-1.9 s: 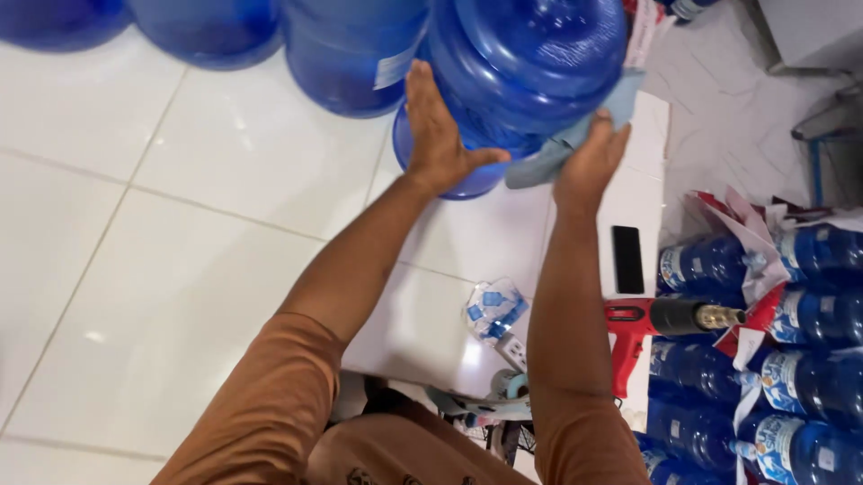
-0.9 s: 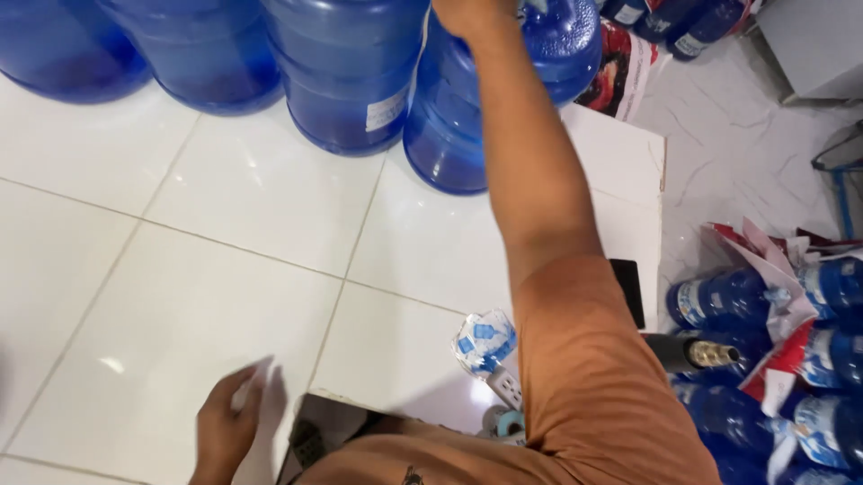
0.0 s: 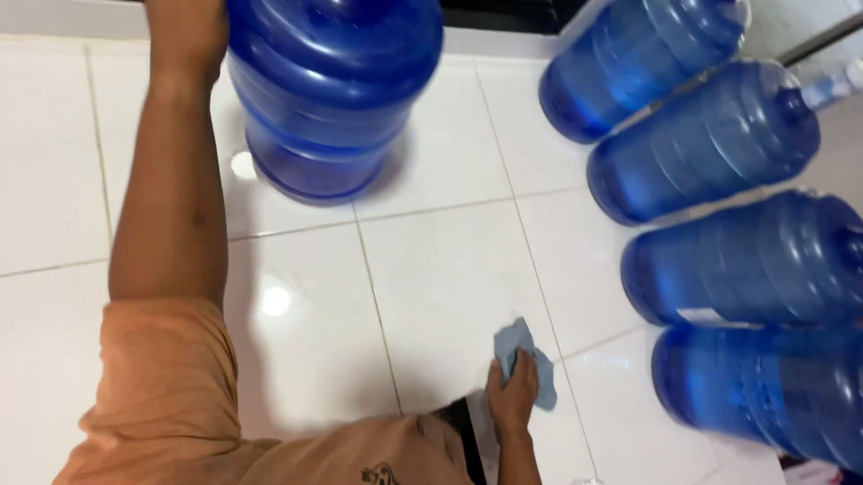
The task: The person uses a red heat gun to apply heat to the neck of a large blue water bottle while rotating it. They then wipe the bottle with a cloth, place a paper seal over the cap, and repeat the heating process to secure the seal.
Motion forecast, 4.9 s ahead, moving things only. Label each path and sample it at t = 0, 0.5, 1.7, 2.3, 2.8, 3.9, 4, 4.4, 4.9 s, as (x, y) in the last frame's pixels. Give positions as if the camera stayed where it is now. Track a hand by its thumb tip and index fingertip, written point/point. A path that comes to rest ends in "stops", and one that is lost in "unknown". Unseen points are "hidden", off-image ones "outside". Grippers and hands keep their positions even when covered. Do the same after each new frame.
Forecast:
large blue water bottle: (347, 136) (327, 79) (448, 277) (430, 280) (419, 273) (413, 287) (413, 288) (430, 252) (430, 252)
grey-blue cloth: (523, 357) (530, 362) (418, 204) (492, 184) (404, 282) (343, 356) (351, 353) (347, 375) (248, 405)
right hand: (495, 363)/(521, 349) (502, 356)/(523, 345) (334, 261)/(334, 214) (504, 168)/(518, 181) (390, 335)/(416, 289) (274, 392)/(286, 361) (312, 394)/(317, 376) outside outside

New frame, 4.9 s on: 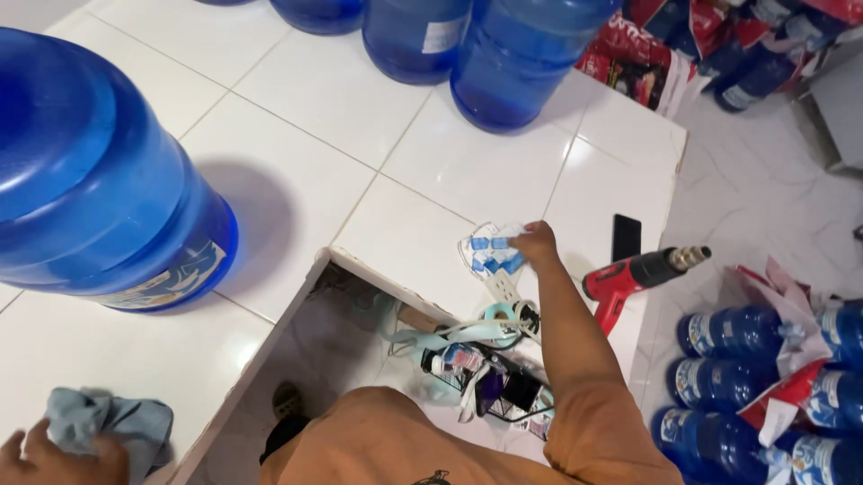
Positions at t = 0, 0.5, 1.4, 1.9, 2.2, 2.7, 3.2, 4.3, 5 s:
white and blue cap seal: (506, 245) (526, 213) outside outside outside outside outside outside outside
left hand: (95, 435)/(39, 423) (240, 286)/(219, 259) outside outside outside outside outside outside outside
right hand: (507, 243)/(524, 230) (528, 209)/(537, 212) outside outside outside outside outside outside outside

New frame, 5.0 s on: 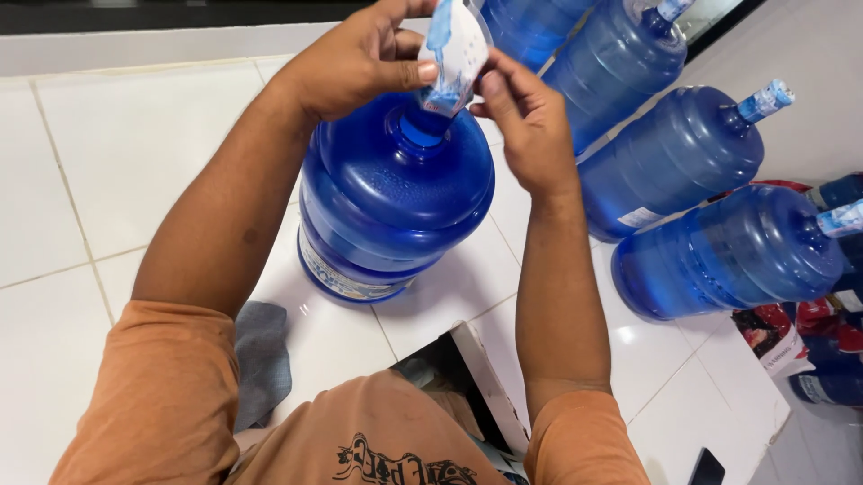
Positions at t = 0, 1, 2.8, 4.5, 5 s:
large blue water bottle: (391, 191) (391, 191) hidden hidden (493, 217)
white and blue cap seal: (453, 54) (448, 61) hidden hidden (568, 148)
red heat gun: outside outside outside (713, 478) (754, 396)
left hand: (436, 74)/(453, 14) (432, 107)/(419, 12) unknown
right hand: (488, 82)/(482, 47) (441, 113)/(441, 83) outside (626, 480)/(640, 463) (664, 449)/(666, 416)

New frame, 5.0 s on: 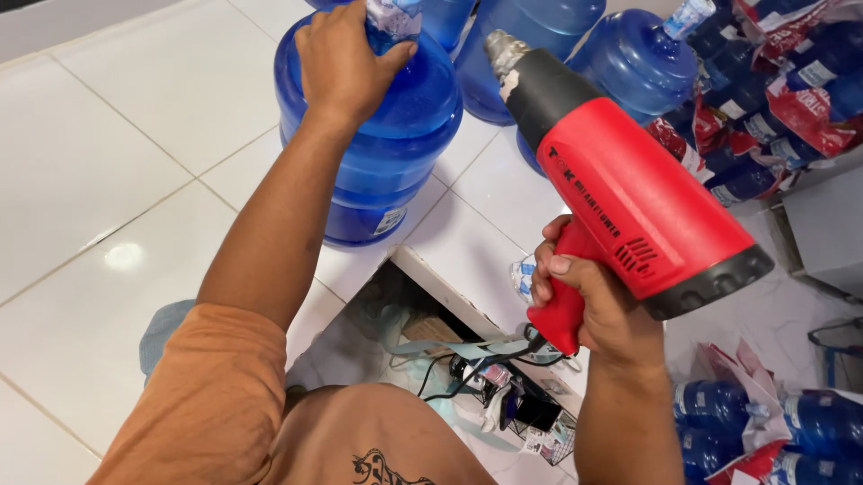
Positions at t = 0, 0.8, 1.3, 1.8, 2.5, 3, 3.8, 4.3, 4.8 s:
large blue water bottle: (367, 128) (368, 125) (365, 127) (367, 125) (367, 129) (366, 130) (366, 132) (393, 116) (399, 102)
white and blue cap seal: (394, 16) (391, 5) (386, 8) (385, 18) (384, 32) (401, 17) outside stops
red heat gun: (620, 189) (632, 126) (659, 90) (617, 98) (621, 138) (615, 173) (613, 190) (693, 69) (679, 77)
right hand: (552, 261)/(551, 235) (552, 215)/(549, 193) (566, 196)/(559, 174) (531, 196)/(528, 169) (541, 230)/(540, 207) (542, 259)/(539, 235) (543, 260)/(542, 235) (595, 162)/(589, 140) (585, 167)/(584, 146)

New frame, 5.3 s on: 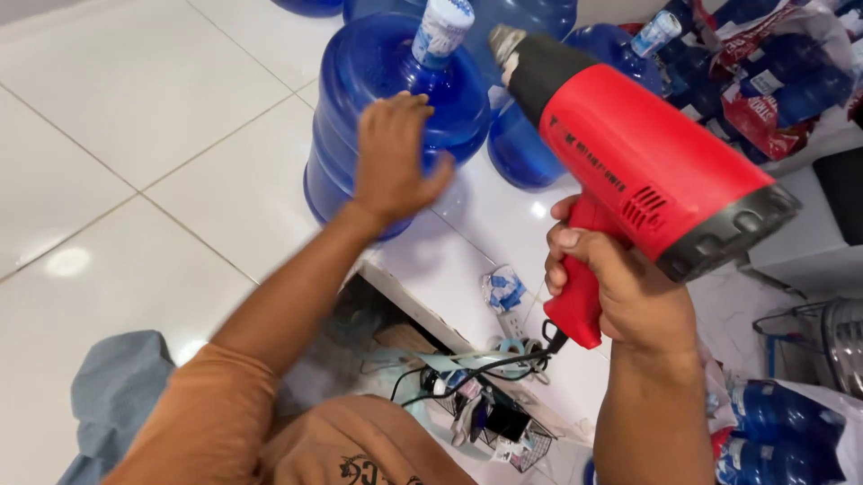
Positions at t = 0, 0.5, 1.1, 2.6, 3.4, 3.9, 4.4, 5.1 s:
large blue water bottle: (394, 121) (372, 124) (343, 129) (363, 143) (378, 133) (398, 119) (389, 131) (374, 150)
red heat gun: (636, 159) (652, 211) (679, 129) (632, 186) (701, 118) (608, 179) (602, 197) (573, 197)
right hand: (563, 234)/(558, 215) (577, 284)/(577, 262) (586, 236)/(581, 202) (574, 265)/(567, 243) (599, 210)/(588, 186) (545, 247)/(543, 232) (541, 266)/(538, 241) (519, 269)/(515, 246)

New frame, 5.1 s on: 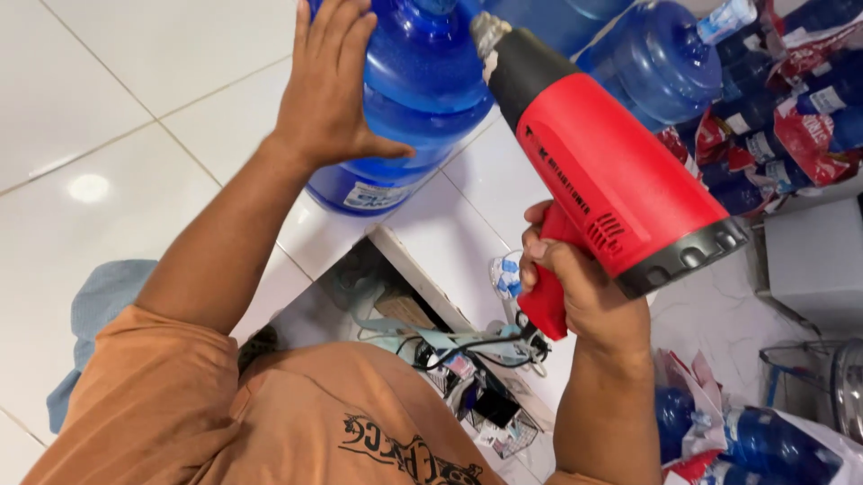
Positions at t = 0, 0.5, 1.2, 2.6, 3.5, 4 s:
large blue water bottle: (398, 94) (393, 95) (402, 87) (389, 72) (397, 73) (341, 61)
red heat gun: (607, 168) (616, 163) (631, 158) (705, 68) (665, 165) (706, 79)
left hand: (415, 150)/(373, 15) (420, 149)/(369, 15) (412, 71)/(401, 25) (467, 137)/(406, 37) outside (415, 120)/outside
right hand: (533, 240)/(532, 215) (545, 241)/(549, 216) (549, 239)/(554, 218) (594, 175)/(594, 144) (555, 243)/(561, 209) (587, 197)/(586, 161)

